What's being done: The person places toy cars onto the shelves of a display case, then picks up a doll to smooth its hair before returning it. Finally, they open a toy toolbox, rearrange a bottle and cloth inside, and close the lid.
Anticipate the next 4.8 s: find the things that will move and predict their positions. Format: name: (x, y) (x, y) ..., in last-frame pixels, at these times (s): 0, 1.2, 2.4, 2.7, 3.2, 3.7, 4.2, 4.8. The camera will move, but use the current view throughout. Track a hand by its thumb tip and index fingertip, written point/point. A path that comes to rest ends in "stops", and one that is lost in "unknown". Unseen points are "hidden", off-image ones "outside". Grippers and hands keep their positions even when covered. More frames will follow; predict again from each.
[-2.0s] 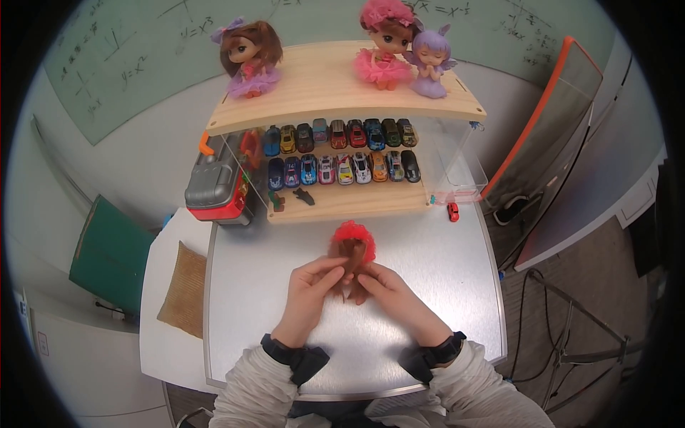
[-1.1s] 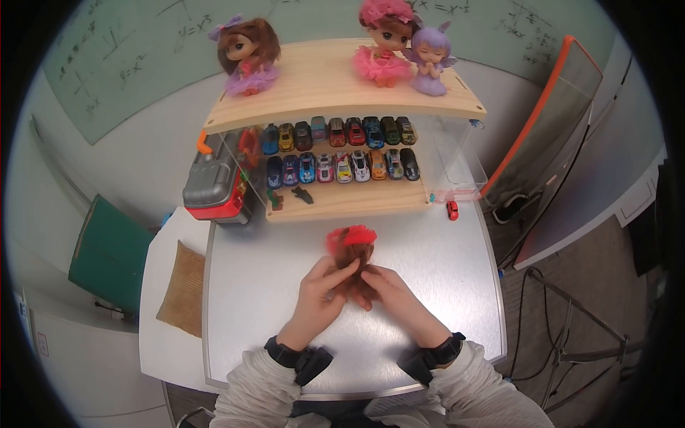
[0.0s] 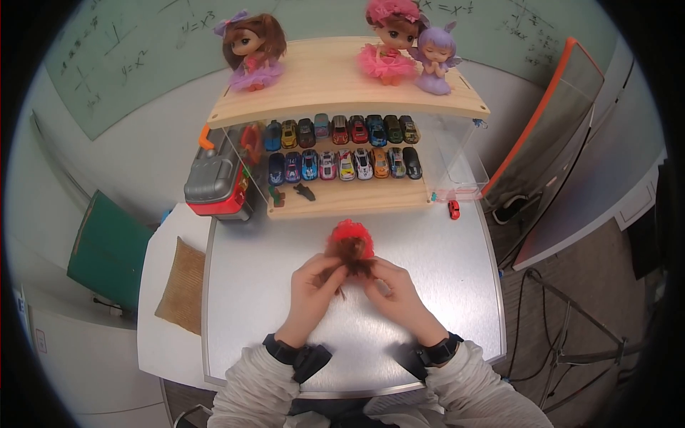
left hand: (343, 270)/(344, 262) (352, 277)/(358, 259) (348, 276)/(357, 262) (348, 283)/(360, 273) (356, 286)/(355, 275) (337, 274)/(335, 267) (344, 285)/(347, 273) (336, 271)/(328, 264)
right hand: (363, 281)/(361, 274) (368, 280)/(367, 268) (366, 280)/(368, 266) (365, 276)/(370, 265) (361, 285)/(365, 272) (369, 265)/(359, 264) (363, 280)/(347, 270) (355, 282)/(348, 279)

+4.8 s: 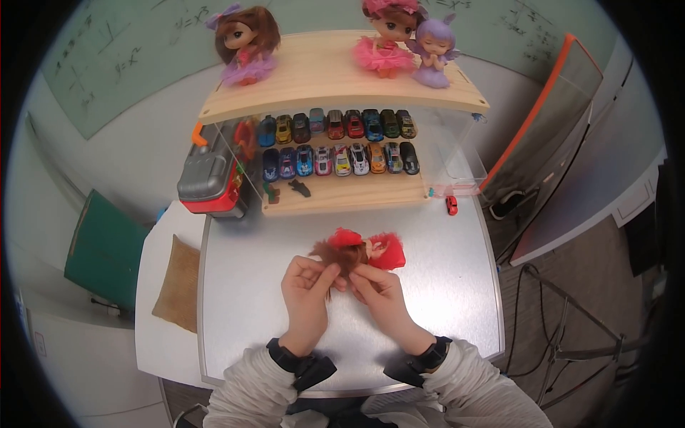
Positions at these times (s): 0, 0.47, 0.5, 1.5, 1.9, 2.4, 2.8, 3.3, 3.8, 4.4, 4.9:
left hand: (332, 269)/(324, 262) (334, 269)/(330, 258) (335, 270)/(330, 258) (327, 261)/(323, 256) (337, 270)/(333, 265) (342, 272)/(339, 267) (338, 269)/(342, 262) (340, 270)/(343, 267) (337, 269)/(333, 268) (340, 273)/(341, 267) (348, 276)/(353, 266)
right hand: (352, 280)/(345, 277) (347, 282)/(339, 267) (347, 282)/(340, 267) (349, 284)/(342, 275) (355, 279)/(350, 277) (361, 272)/(358, 269) (360, 273)/(358, 271) (360, 273)/(358, 273) (358, 274)/(355, 273) (357, 272)/(351, 284) (363, 272)/(359, 275)

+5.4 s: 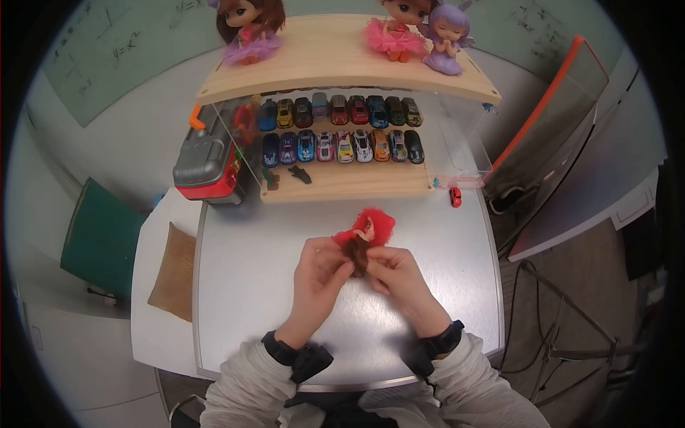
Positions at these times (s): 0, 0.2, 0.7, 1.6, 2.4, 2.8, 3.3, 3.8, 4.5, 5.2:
doll in red dress: (362, 236) (364, 237) (363, 233) (365, 237) (361, 237) (362, 238) (364, 238) (350, 249) (335, 283) outside
left hand: (350, 267)/(339, 248) (349, 266)/(336, 248) (353, 268)/(341, 251) (338, 257)/(327, 250) (328, 250)/(315, 246) (322, 248)/(311, 241) (317, 246)/(315, 229) (334, 256)/(344, 240) (322, 261)/(354, 263) (328, 253)/(360, 264)
right hand: (365, 264)/(359, 257) (364, 267)/(360, 265) (366, 265)/(366, 261) (375, 260)/(376, 248) (379, 245)/(377, 242) (379, 248)/(382, 242) (387, 243)/(384, 237) (393, 248)/(379, 245) (351, 306)/(334, 259) outside

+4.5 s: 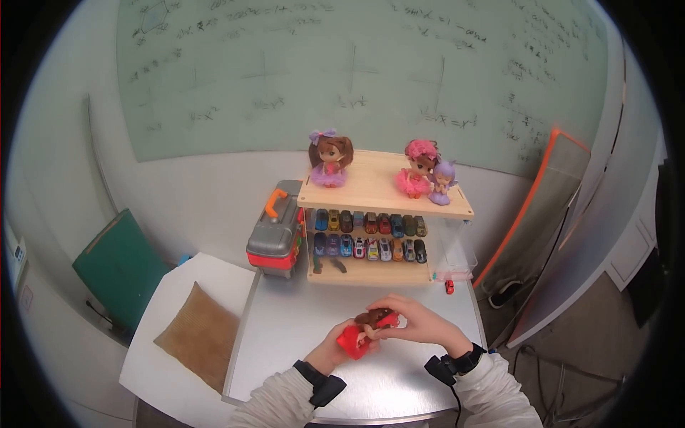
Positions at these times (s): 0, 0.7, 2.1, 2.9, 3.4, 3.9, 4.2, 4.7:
doll in red dress: (365, 331) (379, 161) (369, 163) stops
left hand: (355, 318)/(377, 321) (360, 313)/(381, 323) (366, 318)/(384, 326) (366, 319)/(383, 325) (364, 317)/(382, 324) (357, 310)/(373, 310) (350, 308)/(362, 309) (290, 259)/(252, 241)
right hand: (379, 334)/(371, 308) (379, 154)/(380, 137) (362, 161)/(365, 141) (373, 161)/(374, 132) (338, 127)/(355, 114) (319, 305)/(327, 295) (378, 313)/(381, 319) (403, 310)/(399, 319)

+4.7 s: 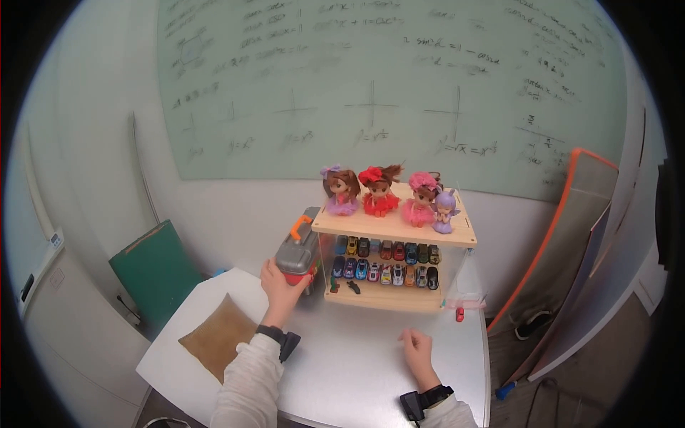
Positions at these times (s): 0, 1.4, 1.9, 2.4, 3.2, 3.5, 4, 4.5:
gray and red toy toolbox: (301, 248) (287, 307) (290, 346) (331, 364) (382, 356) stops
left hand: (306, 277)/(274, 257) (285, 342)/(244, 323) (284, 393)/(240, 368) (303, 419)/(267, 378) (322, 376)/(330, 322) stops
right hand: (404, 331)/(401, 340) (403, 332)/(399, 340) (402, 332)/(399, 340) (408, 330)/(404, 336) (381, 393)/(376, 386) (379, 394)/(375, 386) (375, 393)/(374, 386) (370, 396)/(371, 388)

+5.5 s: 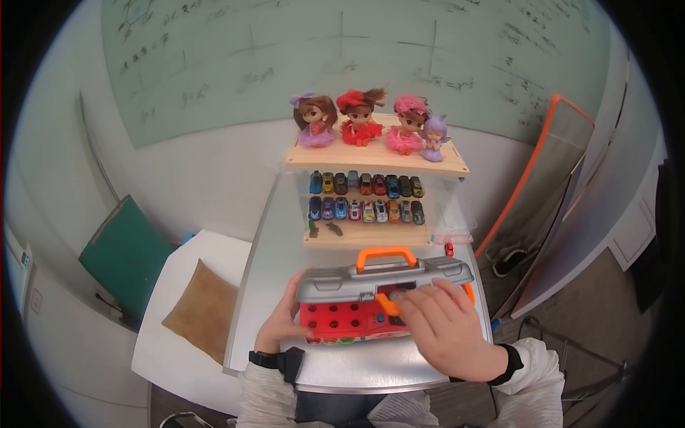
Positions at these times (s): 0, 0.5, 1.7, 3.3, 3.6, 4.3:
small white spray bottle: hidden (404, 299) (404, 299) (401, 296) (397, 295) (481, 224)
left hand: (319, 338)/(309, 270) (318, 324)/(304, 266) (299, 293)/(306, 272) stops
right hand: (413, 320)/(410, 304) (384, 229)/(387, 222) (373, 229)/(369, 228) (406, 300)/(399, 284) (401, 308)/(401, 292) (489, 225)/(496, 213)

